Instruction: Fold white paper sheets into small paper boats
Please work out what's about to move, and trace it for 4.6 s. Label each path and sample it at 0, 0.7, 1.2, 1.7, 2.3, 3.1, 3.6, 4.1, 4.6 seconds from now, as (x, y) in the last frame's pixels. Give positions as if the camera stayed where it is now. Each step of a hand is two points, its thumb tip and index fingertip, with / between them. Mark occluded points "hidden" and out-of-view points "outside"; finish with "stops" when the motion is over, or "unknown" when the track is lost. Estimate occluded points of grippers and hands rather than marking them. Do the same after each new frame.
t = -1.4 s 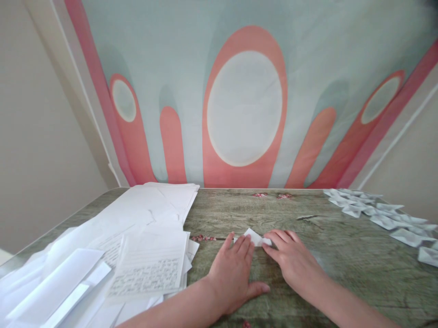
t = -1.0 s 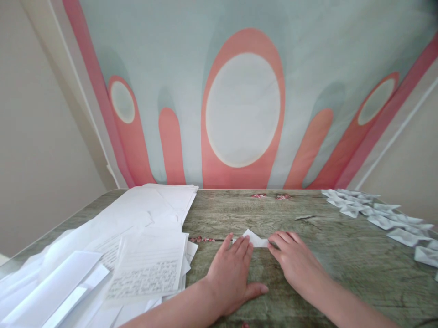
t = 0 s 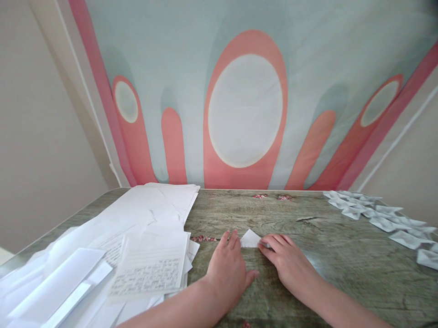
left hand: (258, 273)/(244, 249) (248, 262)/(241, 250) (245, 246)/(239, 238) (244, 248)/(242, 239) (243, 247)/(242, 244) (249, 249)/(253, 250) (251, 247)/(251, 249) (252, 248)/(255, 249) (251, 245)/(254, 241)
right hand: (265, 252)/(259, 249) (274, 252)/(265, 252) (274, 246)/(265, 247) (269, 247)/(263, 240) (268, 247)/(262, 239) (272, 250)/(271, 246) (274, 247)/(267, 242) (275, 250)/(265, 245) (271, 246)/(265, 246)

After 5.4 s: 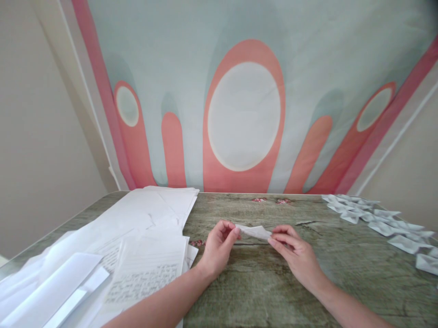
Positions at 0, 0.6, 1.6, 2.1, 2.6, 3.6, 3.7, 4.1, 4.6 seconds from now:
small folded white paper: (254, 232) (255, 235) (258, 244) (256, 246) (255, 253) (253, 252) (253, 249) (255, 233) (256, 236)
left hand: (239, 229)/(236, 232) (239, 230)/(236, 236) (245, 240)/(236, 230) (245, 241)/(242, 240) (251, 249)/(250, 244) (250, 248)/(248, 249) (248, 243)/(249, 247) (244, 237)/(240, 228) (247, 239)/(246, 242)
right hand: (272, 241)/(269, 243) (273, 243)/(269, 244) (277, 244)/(267, 242) (274, 246)/(265, 243) (272, 252)/(261, 249) (267, 260)/(259, 255) (267, 258)/(259, 253) (269, 244)/(269, 254) (271, 241)/(269, 250)

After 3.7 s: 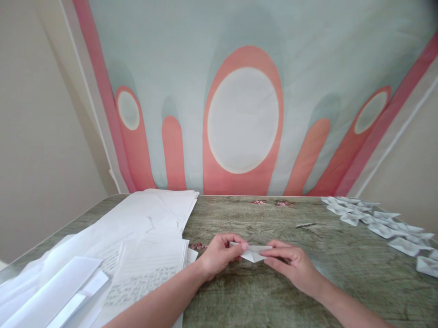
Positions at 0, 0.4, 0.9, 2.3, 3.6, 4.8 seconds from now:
small folded white paper: (253, 252) (255, 236) (256, 239) (255, 249) (252, 248) (251, 251)
left hand: (248, 246)/(248, 250) (244, 240)/(239, 231) (247, 242)/(246, 245) (243, 255)/(254, 254) (251, 254)/(247, 261) (250, 257)/(245, 265)
right hand: (267, 261)/(259, 257) (269, 247)/(269, 257) (271, 244)/(269, 253) (266, 257)/(257, 255) (267, 252)/(263, 244) (267, 252)/(263, 265)

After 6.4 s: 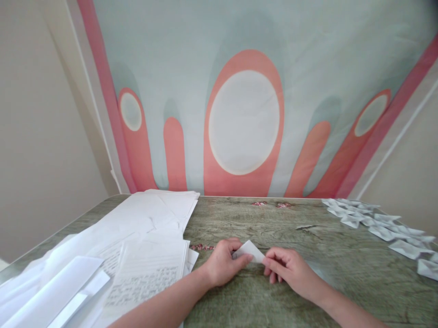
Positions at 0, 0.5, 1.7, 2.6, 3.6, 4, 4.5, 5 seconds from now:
small folded white paper: (250, 251) (249, 251) (257, 239) (259, 241) (259, 246) (259, 243) (254, 241) (255, 241)
left hand: (251, 257)/(246, 265) (252, 256)/(247, 263) (242, 240)/(242, 241) (242, 247)/(251, 244) (241, 245)/(247, 247) (240, 247)/(249, 244) (238, 231)/(243, 233) (243, 236)/(243, 249)
right hand: (264, 260)/(268, 272) (264, 259)/(268, 272) (269, 247)/(271, 261) (273, 242)/(275, 256) (272, 243)/(281, 265) (271, 245)/(280, 264) (269, 246)/(274, 262) (267, 249)/(270, 264)

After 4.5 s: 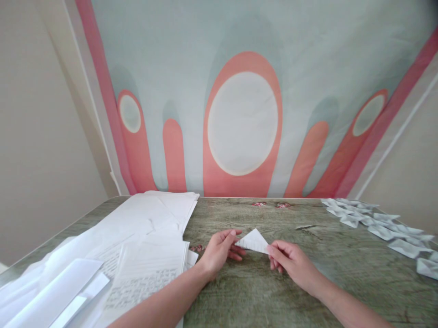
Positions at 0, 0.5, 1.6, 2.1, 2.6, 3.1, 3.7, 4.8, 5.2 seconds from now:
small folded white paper: (254, 241) (254, 242) (255, 241) (255, 241) (255, 241) (256, 236) (255, 238) (257, 256) (258, 255)
left hand: (238, 232)/(243, 234) (243, 236)/(243, 250) (243, 237)/(242, 251) (244, 239)/(245, 250) (246, 241)/(244, 251) (245, 238)/(242, 251) (245, 243)/(245, 239) (257, 270)/(256, 237) (259, 271)/(257, 238)
right hand: (269, 247)/(273, 263) (267, 250)/(270, 265) (269, 247)/(272, 261) (269, 246)/(269, 255) (269, 245)/(273, 258) (272, 241)/(276, 254) (271, 242)/(275, 255) (264, 268)/(260, 258) (265, 267)/(261, 263)

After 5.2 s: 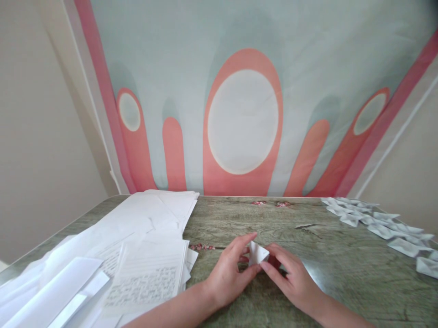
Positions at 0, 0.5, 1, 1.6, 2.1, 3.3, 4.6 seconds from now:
small folded white paper: (257, 254) (260, 256) (259, 262) (256, 262) (255, 264) (254, 263) (253, 262)
left hand: (259, 269)/(257, 237) (254, 265)/(254, 237) (251, 265)/(256, 242) (245, 264)/(258, 255) (251, 273)/(260, 255) (254, 274)/(259, 254) (246, 267)/(244, 268)
right hand: (265, 266)/(261, 261) (269, 260)/(268, 267) (272, 260)/(257, 252) (272, 264)/(254, 257) (273, 268)/(255, 264) (269, 264)/(255, 265) (265, 268)/(254, 263)

